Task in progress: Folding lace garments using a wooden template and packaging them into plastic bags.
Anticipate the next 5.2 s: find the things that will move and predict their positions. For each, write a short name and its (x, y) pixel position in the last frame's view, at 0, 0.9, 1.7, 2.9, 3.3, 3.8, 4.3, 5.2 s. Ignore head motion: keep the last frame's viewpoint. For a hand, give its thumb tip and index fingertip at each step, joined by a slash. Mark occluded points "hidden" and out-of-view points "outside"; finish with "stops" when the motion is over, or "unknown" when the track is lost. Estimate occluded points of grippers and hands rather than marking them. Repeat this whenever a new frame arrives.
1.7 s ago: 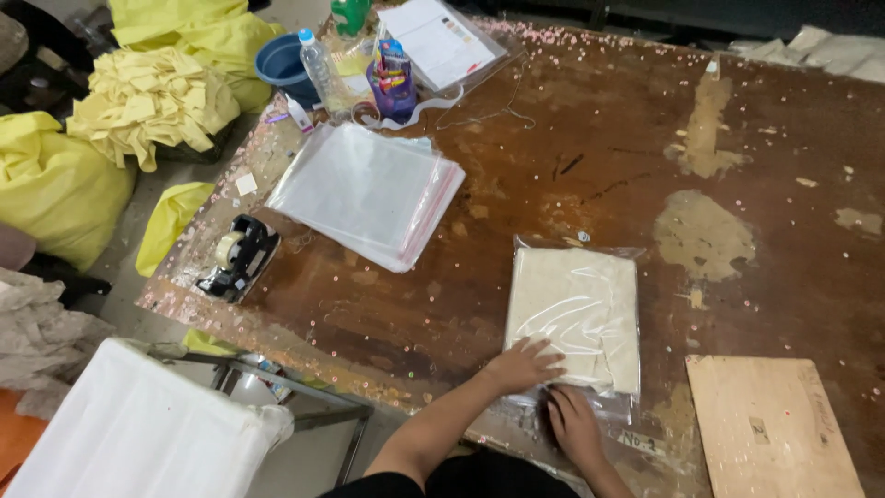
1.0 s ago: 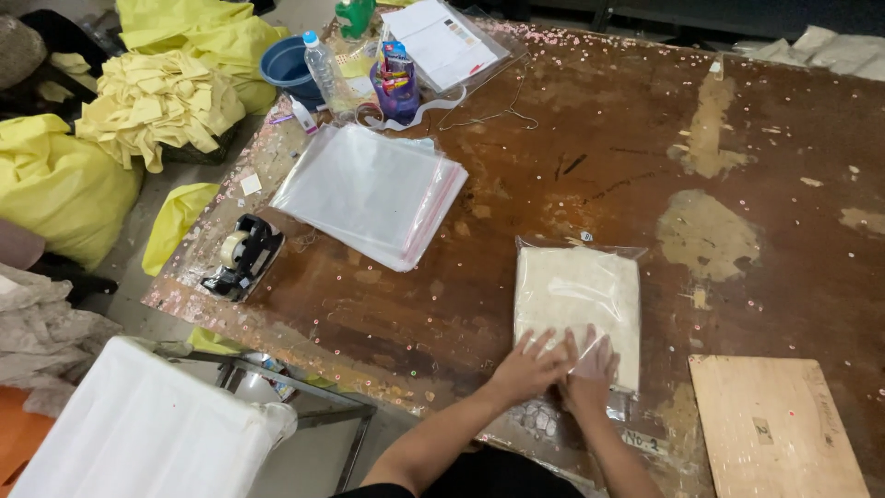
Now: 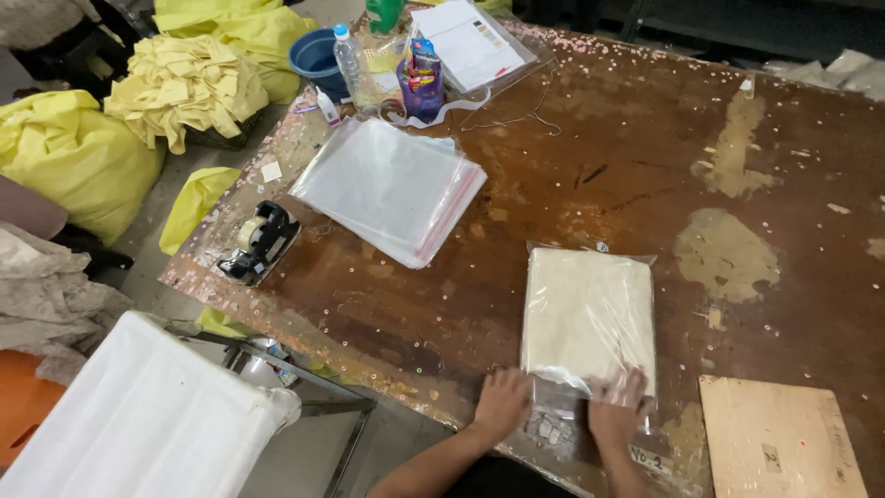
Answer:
folded cream garment in clear plastic bag: (589, 324) (585, 313) (581, 315) (572, 314) (569, 321) (567, 316) (608, 310) (584, 320)
left hand: (533, 399)/(528, 376) (511, 368)/(514, 366) (484, 348)/(496, 328) (483, 360)/(492, 350) (491, 340)/(489, 337) (503, 326)/(488, 312) (627, 377)/(633, 329) (581, 309)/(586, 289)
right hand: (591, 374)/(616, 358) (515, 377)/(517, 377) (839, 481)/(833, 491) (609, 430)/(600, 408) (616, 399)/(613, 404) (566, 398)/(578, 370) (547, 378)/(554, 371) (584, 322)/(595, 300)

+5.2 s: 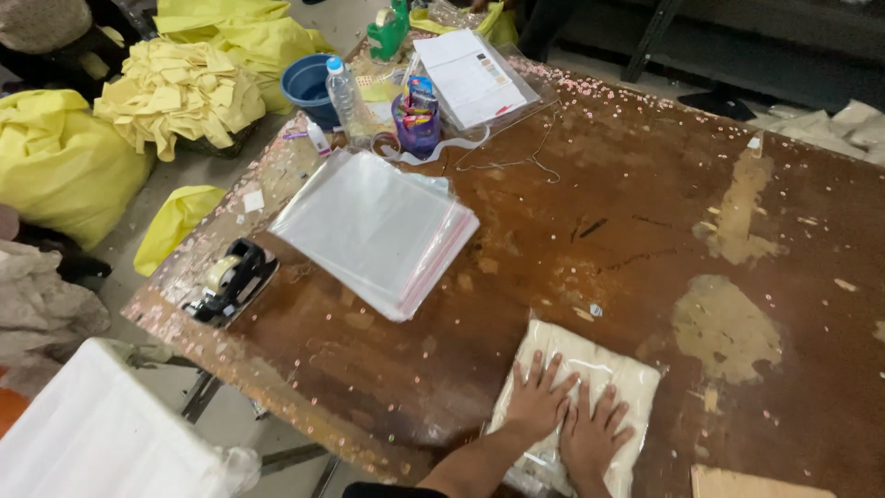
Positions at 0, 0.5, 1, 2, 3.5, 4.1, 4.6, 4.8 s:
folded cream garment in clear plastic bag: (574, 408) (577, 390) (568, 440) hidden hidden hidden hidden hidden
left hand: (571, 400)/(578, 374) (572, 389)/(578, 365) (561, 414)/(573, 394) (554, 459)/(565, 437) outside outside outside outside
right hand: (573, 408)/(587, 384) (573, 400)/(587, 377) (502, 495)/(501, 460) (563, 452)/(570, 425) outside outside outside outside

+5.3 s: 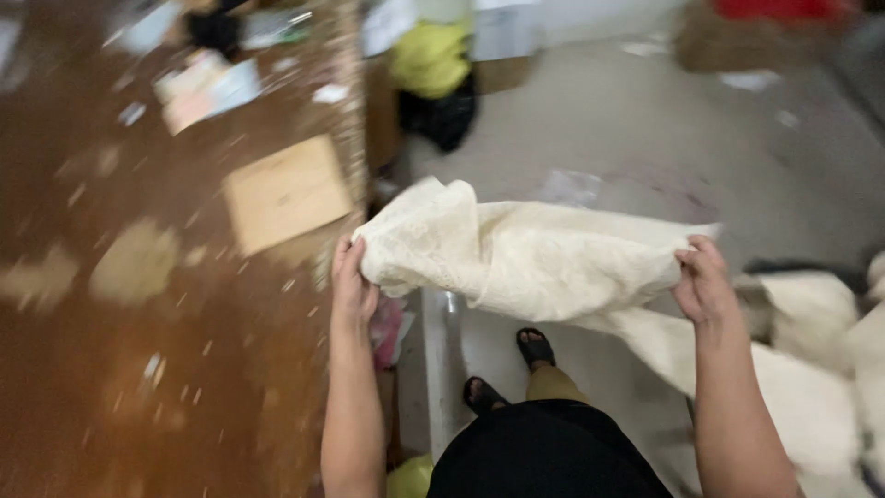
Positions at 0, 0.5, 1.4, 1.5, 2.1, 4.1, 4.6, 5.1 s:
cream lace blouse: (532, 259) (182, 427) outside outside (150, 343) (209, 354) stops
wooden template board: (286, 194) (286, 194) (286, 194) (286, 194) (286, 194) (286, 194) (255, 201) (225, 209)
left hand: (363, 239)/(361, 242) outside unknown
right hand: (678, 252)/(683, 255) (330, 131)/(334, 129) outside outside (233, 218)/(248, 213) unknown

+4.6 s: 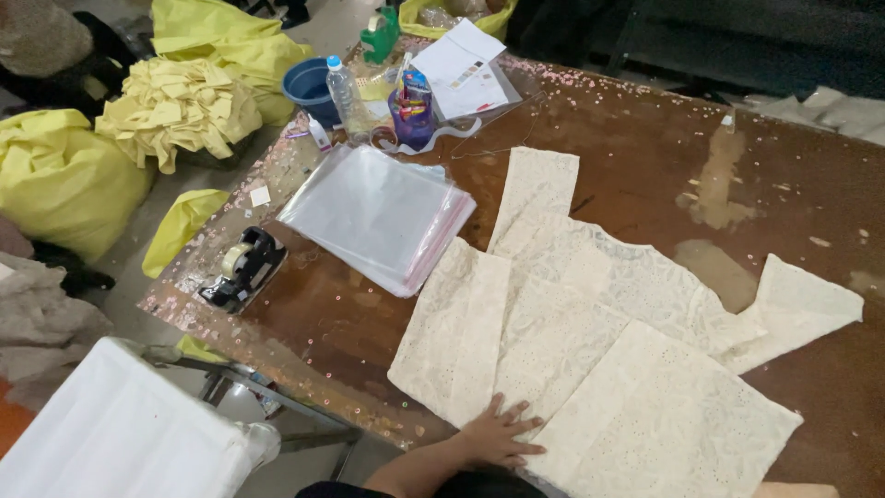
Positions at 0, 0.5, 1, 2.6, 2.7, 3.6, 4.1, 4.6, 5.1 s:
cream lace blouse: (588, 353) (588, 353) (588, 353) (588, 353) (588, 353) (588, 353) (588, 353) (561, 354) (617, 363)
wooden template board: (794, 462) (764, 434) (573, 374) (607, 273) (607, 271) (619, 269) stops
left hand: (525, 468)/(545, 447) (523, 401)/(532, 389) (494, 361)/(501, 368) (560, 269)/(547, 254) (553, 276)/(552, 257) (412, 367)/(402, 351) (407, 375)/(395, 363) (411, 356)/(408, 355) (502, 431)/(516, 421)

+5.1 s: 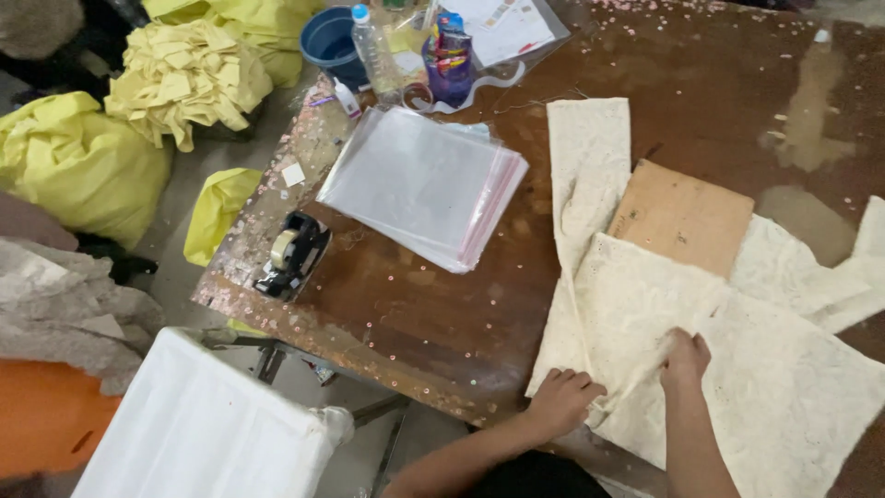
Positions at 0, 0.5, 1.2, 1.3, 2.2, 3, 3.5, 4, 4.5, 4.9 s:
cream lace blouse: (698, 325) (695, 322) (711, 338) (713, 342) (710, 344) (713, 348) (720, 346) (713, 354) (704, 362) (708, 365)
left hand: (584, 404)/(599, 394) (573, 403)/(575, 380) (620, 432)/(624, 405) (618, 431)/(624, 414) (556, 422)/(574, 404) (588, 429)/(590, 416) (625, 434)/(636, 406) (629, 435)/(640, 406) (630, 444)/(641, 415) (625, 447)/(628, 419)
right hand: (676, 329)/(683, 329) (624, 243)/(636, 237) (699, 239)/(702, 239) (706, 260)/(707, 257) (615, 419)/(626, 426) (648, 423)/(645, 429) (646, 273)/(664, 251) (884, 374)/outside outside (656, 441)/(636, 418)

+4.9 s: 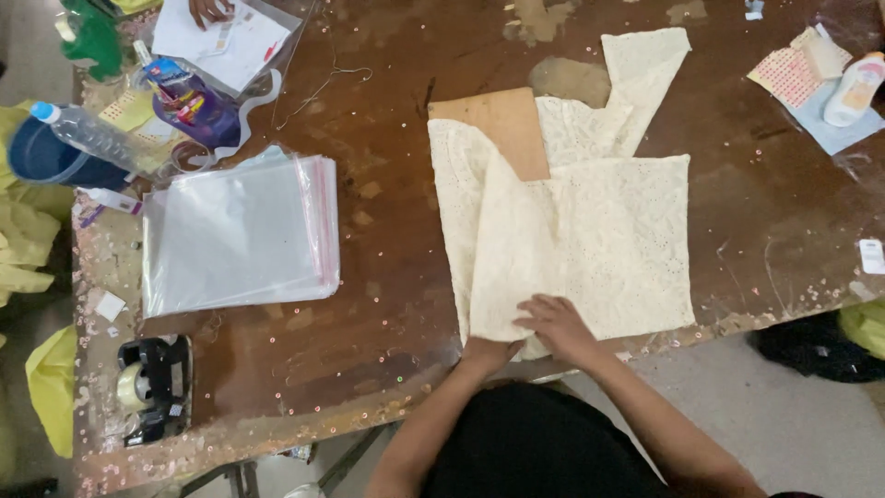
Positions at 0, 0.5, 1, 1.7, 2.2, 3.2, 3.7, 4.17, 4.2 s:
cream lace blouse: (560, 235) (563, 222) (557, 227) (519, 210) (533, 216) (492, 236) stops
left hand: (525, 345)/(520, 320) (548, 317)/(546, 305) (662, 280)/(665, 282) (509, 316)/(498, 304) (584, 282)/(563, 268) (513, 343)/(508, 328) (497, 373)/(499, 351) (393, 278)/(367, 291) (392, 280)/(369, 292)
right hand: (540, 325)/(515, 319) (570, 305)/(565, 287) (659, 180)/(667, 173) (459, 215)/(458, 210) (608, 160)/(618, 160) (538, 354)/(535, 321) (548, 370)/(530, 349) (489, 267)/(495, 228) (487, 268)/(493, 232)

